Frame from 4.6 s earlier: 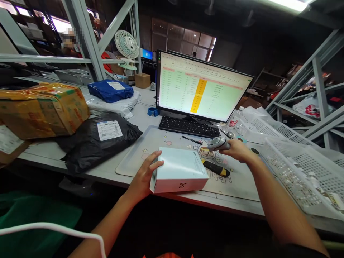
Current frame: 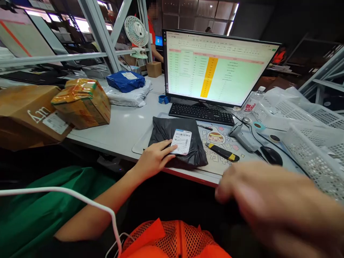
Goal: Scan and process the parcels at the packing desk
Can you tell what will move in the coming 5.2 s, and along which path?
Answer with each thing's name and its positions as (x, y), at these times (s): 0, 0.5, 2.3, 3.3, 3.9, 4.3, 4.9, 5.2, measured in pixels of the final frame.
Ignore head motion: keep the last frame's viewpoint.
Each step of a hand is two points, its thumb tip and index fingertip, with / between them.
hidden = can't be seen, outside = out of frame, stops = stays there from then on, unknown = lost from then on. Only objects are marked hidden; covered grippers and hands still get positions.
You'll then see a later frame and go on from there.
grey barcode scanner: (243, 139) (238, 134) (235, 127) (245, 131) stops
black plastic mailer bag: (177, 142) (179, 146) (130, 130) (131, 130) (158, 142) (176, 154) (183, 157) (186, 154)
yellow and black utility knife: (223, 152) (223, 152) (223, 152) (223, 152) (223, 152) (218, 146) (191, 147) (190, 150)
left hand: (172, 154)/(175, 145) (203, 169)/(204, 156) (119, 137)/(122, 127) (114, 138)/(125, 131) (130, 131)/(145, 137) (159, 134)/(155, 125) (173, 135)/(175, 137) (176, 134)/(177, 138)

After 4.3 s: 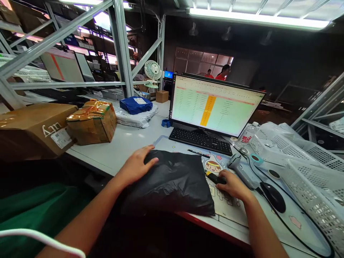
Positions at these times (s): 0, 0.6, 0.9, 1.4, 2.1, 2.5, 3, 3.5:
black plastic mailer bag: (172, 183) (179, 187) (182, 185) (182, 173) (172, 184) (170, 182) (170, 184) (166, 174)
yellow and black utility knife: (216, 178) (187, 179) (186, 181) (224, 165) (213, 168) (219, 174) stops
left hand: (157, 159)/(155, 149) (172, 162)/(173, 164) (175, 161)/(175, 165) (167, 163)/(168, 165) (170, 165)/(168, 165) (169, 165)/(167, 167) (172, 164)/(171, 165) (162, 140)/(159, 139)
right hand: (215, 182)/(218, 179) (190, 182)/(187, 168) (188, 185)/(185, 172) (221, 167)/(223, 161) (208, 168)/(208, 163) (163, 193)/(165, 177) (163, 194)/(166, 185) (146, 204)/(156, 207)

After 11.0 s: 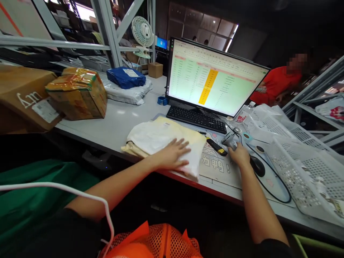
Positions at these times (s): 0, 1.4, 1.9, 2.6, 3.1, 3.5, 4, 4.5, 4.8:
grey barcode scanner: (232, 143) (224, 146) (231, 138) (229, 142) (229, 142) (229, 141) (231, 140) (228, 162) (227, 146)
plain bagged pale yellow garment: (168, 143) (182, 162) (183, 160) (117, 129) (114, 133) stops
bagged yellow garment printed 'beauty': (132, 149) (132, 149) (132, 149) (132, 149) (191, 143) (182, 143) (183, 151) (179, 153) (178, 153)
left hand: (187, 159)/(190, 151) (195, 172)/(203, 166) (169, 179)/(186, 168) (152, 149)/(150, 129) (177, 136)/(180, 138) (167, 132)/(167, 135) (198, 170)/(197, 156) (197, 179)/(195, 155) (179, 182)/(188, 154)
right hand: (230, 147)/(237, 142) (226, 155)/(227, 155) (229, 143)/(233, 141) (227, 148)/(233, 143) (227, 148)/(233, 142) (227, 147)/(233, 142) (230, 146)/(233, 145) (232, 173)/(232, 174) (227, 153)/(227, 152)

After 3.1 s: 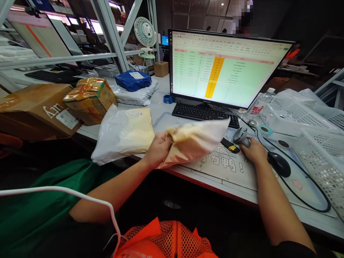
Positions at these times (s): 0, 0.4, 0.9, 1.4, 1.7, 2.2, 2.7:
grey barcode scanner: (242, 138) (242, 137) (243, 136) (237, 163) (237, 143) (246, 137) (244, 134)
bagged yellow garment printed 'beauty': (192, 142) (186, 141) (186, 150) (183, 152) (182, 152) (181, 137) (98, 96)
left hand: (178, 135)/(181, 137) (169, 131)/(170, 134) (203, 170)/(202, 155) (205, 179)/(201, 154) (185, 182)/(194, 153) (154, 137)/(161, 135) (129, 132)/(131, 118)
right hand: (240, 144)/(246, 138) (240, 144)/(247, 138) (242, 143)/(247, 141) (242, 175)/(242, 176) (237, 152)/(238, 150) (242, 142)/(248, 137) (239, 130)/(244, 126)

